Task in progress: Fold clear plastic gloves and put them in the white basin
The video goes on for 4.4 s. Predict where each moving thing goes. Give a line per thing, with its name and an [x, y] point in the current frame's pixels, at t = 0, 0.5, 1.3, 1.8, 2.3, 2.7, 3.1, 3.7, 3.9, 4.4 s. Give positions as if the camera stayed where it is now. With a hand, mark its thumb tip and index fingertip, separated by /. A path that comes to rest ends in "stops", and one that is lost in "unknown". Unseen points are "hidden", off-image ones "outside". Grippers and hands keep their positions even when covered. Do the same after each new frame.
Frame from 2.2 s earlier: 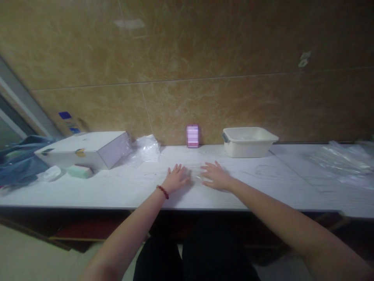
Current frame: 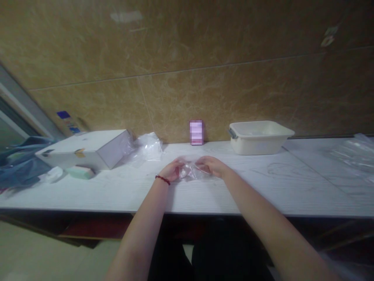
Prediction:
clear plastic glove: [192, 169] [194, 166] [190, 159] [190, 158] [193, 160] [192, 161] [193, 165] [193, 164] [189, 154] [196, 160]
left hand: [183, 162]/[185, 157] [184, 163]/[185, 154] [183, 162]/[183, 152] [183, 161]/[181, 150] [185, 165]/[185, 152] [185, 167]/[186, 153] [187, 169]/[189, 155] [188, 171]/[189, 156] [188, 167]/[183, 151] [198, 173]/[187, 157]
right hand: [200, 163]/[199, 161] [201, 161]/[203, 160] [201, 158]/[204, 155] [197, 162]/[197, 165] [199, 162]/[198, 160] [201, 157]/[203, 154] [203, 154]/[201, 159] [207, 151]/[204, 156] [204, 151]/[196, 158] [202, 157]/[200, 157]

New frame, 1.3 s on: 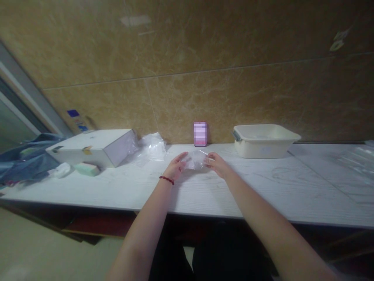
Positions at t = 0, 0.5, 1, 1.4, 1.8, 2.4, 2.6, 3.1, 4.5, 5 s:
left hand: [187, 164]/[187, 154] [187, 163]/[186, 152] [188, 167]/[189, 154] [188, 168]/[189, 155] [190, 171]/[192, 157] [192, 173]/[193, 158] [192, 168]/[187, 152] [202, 175]/[191, 158] [183, 186]/[182, 169] [179, 185]/[177, 169]
right hand: [205, 160]/[207, 157] [201, 164]/[201, 167] [203, 164]/[202, 162] [205, 160]/[207, 156] [206, 156]/[205, 161] [211, 153]/[208, 159] [208, 153]/[200, 160] [206, 160]/[204, 159] unknown

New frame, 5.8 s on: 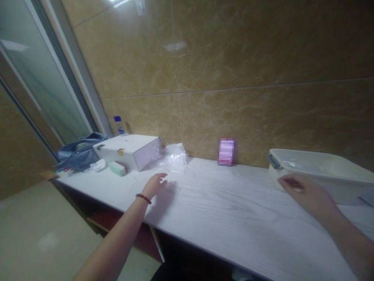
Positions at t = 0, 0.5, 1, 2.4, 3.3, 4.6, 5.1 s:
clear plastic glove: [171, 164] [170, 162] [165, 163] [205, 192] [217, 201] [231, 185] [230, 170]
left hand: [167, 181]/[167, 176] [166, 170]/[164, 170] [151, 156]/[152, 157] [179, 164]/[181, 169] [195, 181]/[193, 180] [197, 181]/[203, 174] [216, 156]/[214, 158]
right hand: [280, 182]/[280, 181] [259, 209]/[258, 209] [257, 209]/[257, 207] [232, 194]/[230, 194] [219, 177]/[221, 180] [239, 164]/[238, 163] [240, 154]/[237, 154]

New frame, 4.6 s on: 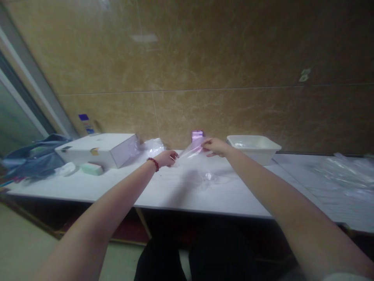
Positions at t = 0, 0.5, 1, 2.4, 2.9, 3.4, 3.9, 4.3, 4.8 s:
clear plastic glove: [198, 162] [198, 153] [197, 147] [199, 173] [197, 174] [196, 177] [193, 178] [197, 179] [199, 178]
left hand: [173, 164]/[178, 159] [187, 144]/[186, 146] [184, 153]/[186, 144] [214, 198]/[214, 187] [213, 197]/[214, 188] [177, 171]/[177, 171] [185, 177]/[180, 167] [184, 180]/[183, 173] [185, 179]/[185, 178]
right hand: [202, 146]/[201, 146] [204, 140]/[202, 141] [207, 144]/[205, 148] [205, 176]/[203, 171] [207, 166]/[208, 160] [187, 169]/[185, 167] [184, 169]/[182, 169] [193, 171]/[191, 171] [200, 177]/[197, 178]

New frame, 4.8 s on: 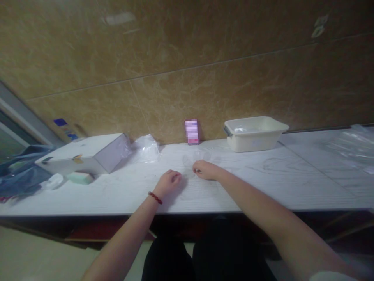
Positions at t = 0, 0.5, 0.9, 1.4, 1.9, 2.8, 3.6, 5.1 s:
clear plastic glove: [197, 174] [198, 174] [198, 175] [198, 174] [199, 173] [201, 170] [204, 170] [205, 170]
left hand: [181, 177]/[182, 176] [182, 179]/[185, 172] [182, 180]/[184, 172] [182, 180]/[184, 172] [181, 179]/[184, 171] [210, 169]/[212, 166] [203, 155]/[203, 154] [201, 165]/[203, 162]
right hand: [198, 173]/[195, 174] [199, 174]/[195, 174] [195, 178]/[194, 172] [198, 177]/[196, 172] [221, 157]/[223, 156] [215, 157]/[217, 153] [210, 160]/[212, 156] [214, 166]/[210, 163]

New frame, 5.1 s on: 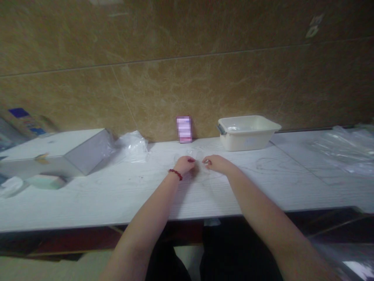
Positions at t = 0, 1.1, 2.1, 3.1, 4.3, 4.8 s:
clear plastic glove: [197, 170] [195, 170] [193, 173] [189, 184] [187, 167] [188, 164]
left hand: [193, 165]/[195, 162] [192, 161]/[192, 157] [175, 189]/[180, 178] [172, 202]/[178, 197] [174, 164]/[174, 166] [176, 162]/[176, 164]
right hand: [207, 166]/[203, 163] [206, 172]/[201, 165] [209, 173]/[203, 164] [212, 207]/[202, 188] [195, 161]/[199, 162] [196, 159]/[198, 159]

